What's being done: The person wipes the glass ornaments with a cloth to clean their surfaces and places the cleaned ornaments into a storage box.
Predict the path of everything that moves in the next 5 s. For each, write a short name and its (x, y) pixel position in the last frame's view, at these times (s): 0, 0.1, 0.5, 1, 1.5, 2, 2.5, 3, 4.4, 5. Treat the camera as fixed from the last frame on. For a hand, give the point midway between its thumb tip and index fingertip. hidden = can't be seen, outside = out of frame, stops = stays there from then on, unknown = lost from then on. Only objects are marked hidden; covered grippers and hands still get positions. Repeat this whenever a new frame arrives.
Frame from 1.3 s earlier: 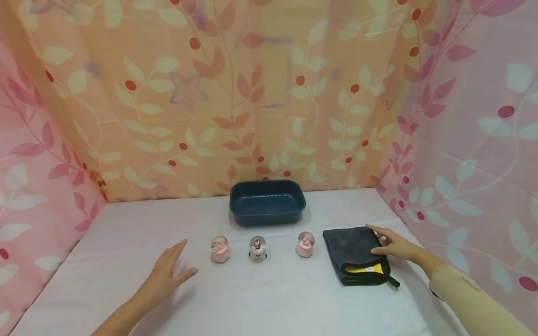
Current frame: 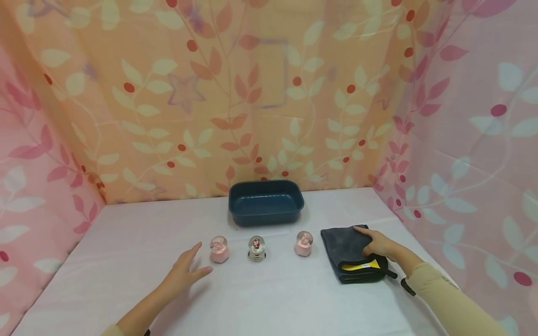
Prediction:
dark gray cleaning cloth: (354, 253) (354, 253) (351, 251) (352, 250) (354, 236) (353, 221) (352, 213) (336, 206) (286, 199) (265, 202)
snow globe with pink base: (219, 249) (219, 249) (219, 249) (219, 248) (219, 248) (218, 248) (211, 245) (211, 237) (247, 209) (255, 217)
left hand: (203, 257) (205, 257) (212, 256) (216, 250) (218, 251) (218, 252) (213, 249) (212, 239) (250, 210) (252, 211)
right hand: (360, 242) (360, 241) (360, 237) (359, 233) (362, 220) (364, 209) (366, 201) (350, 194) (301, 187) (270, 203)

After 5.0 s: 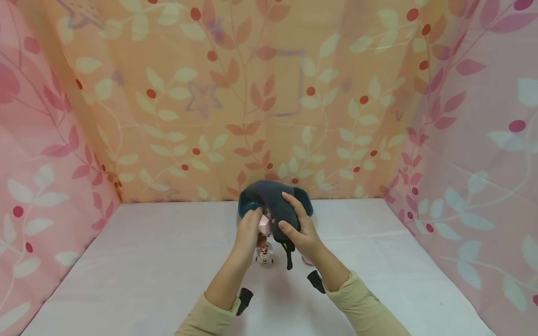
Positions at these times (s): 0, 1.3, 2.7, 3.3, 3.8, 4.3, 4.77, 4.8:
dark gray cleaning cloth: (276, 207) (289, 207) (276, 212) (277, 211) (276, 205) (271, 213) stops
snow globe with pink base: (265, 221) (269, 226) (270, 227) (272, 230) (264, 219) (261, 230) (265, 230) (265, 230)
left hand: (262, 215) (266, 223) (268, 225) (270, 229) (263, 219) (261, 222) (264, 230) (264, 230)
right hand: (280, 208) (306, 195) (283, 209) (297, 198) (283, 206) (268, 224) (276, 217) (277, 216)

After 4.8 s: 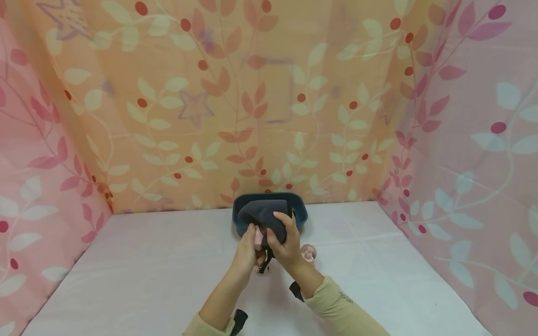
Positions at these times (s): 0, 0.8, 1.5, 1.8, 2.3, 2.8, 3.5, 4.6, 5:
dark gray cleaning cloth: (266, 217) (285, 211) (268, 218) (271, 217) (277, 214) (272, 210) (268, 215) (265, 217) (260, 219)
left hand: (257, 236) (251, 232) (261, 241) (262, 240) (263, 238) (258, 226) (257, 230) stops
right hand: (270, 221) (304, 202) (276, 221) (283, 213) (297, 200) (278, 210) (276, 219) (267, 218) (262, 228)

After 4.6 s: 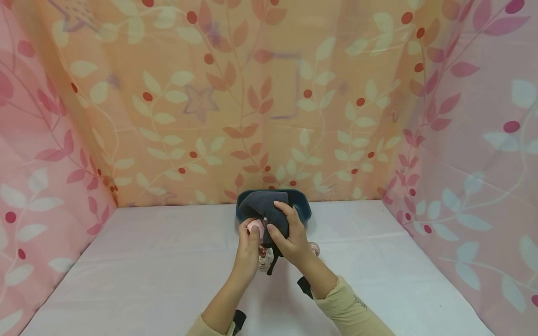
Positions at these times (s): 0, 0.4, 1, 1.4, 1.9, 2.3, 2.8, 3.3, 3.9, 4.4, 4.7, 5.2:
left hand: (256, 222) (258, 225) (259, 230) (260, 230) (258, 225) (255, 225) (257, 229) (259, 230) (256, 224) (261, 225) (263, 230) (257, 226)
right hand: (272, 215) (267, 225) (280, 211) (293, 202) (272, 215) (270, 223) (280, 211) (292, 201) (273, 212) (275, 221) (288, 209) (300, 203)

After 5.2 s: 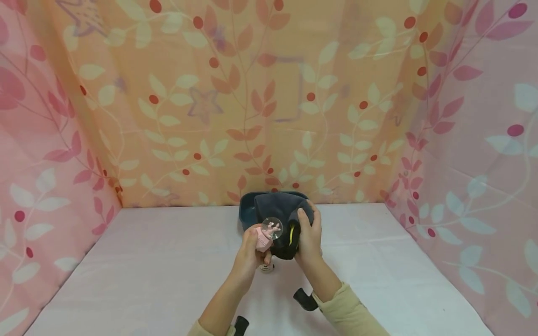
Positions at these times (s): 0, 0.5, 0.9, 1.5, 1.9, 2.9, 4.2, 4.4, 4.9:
dark gray cleaning cloth: (282, 217) (271, 216) (273, 214) (277, 214) (287, 215) (274, 214) (270, 221) (273, 220) (281, 221)
snow globe with pink base: (267, 233) (259, 232) (263, 233) (270, 236) (265, 230) (263, 241) (269, 257) (268, 253) (257, 238)
left hand: (260, 228) (259, 228) (263, 229) (264, 231) (257, 228) (262, 233) (272, 248) (269, 245) (253, 234)
right hand: (302, 205) (271, 224) (278, 214) (293, 204) (306, 206) (285, 210) (279, 210) (283, 209) (294, 210)

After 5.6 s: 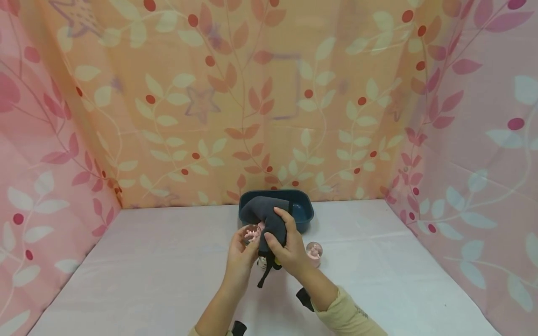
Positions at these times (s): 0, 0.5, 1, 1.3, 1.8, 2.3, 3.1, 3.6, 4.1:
dark gray cleaning cloth: (268, 220) (266, 225) (271, 219) (276, 218) (273, 216) (266, 223) (275, 221) (285, 218) (266, 228)
snow globe with pink base: (254, 232) (259, 238) (262, 244) (263, 241) (260, 234) (258, 239) (266, 246) (262, 241) (258, 246)
left hand: (255, 233) (258, 234) (258, 236) (258, 236) (258, 232) (257, 239) (264, 243) (259, 238) (255, 245)
right hand: (269, 224) (266, 231) (280, 215) (290, 208) (279, 222) (267, 229) (289, 214) (301, 213) (270, 236)

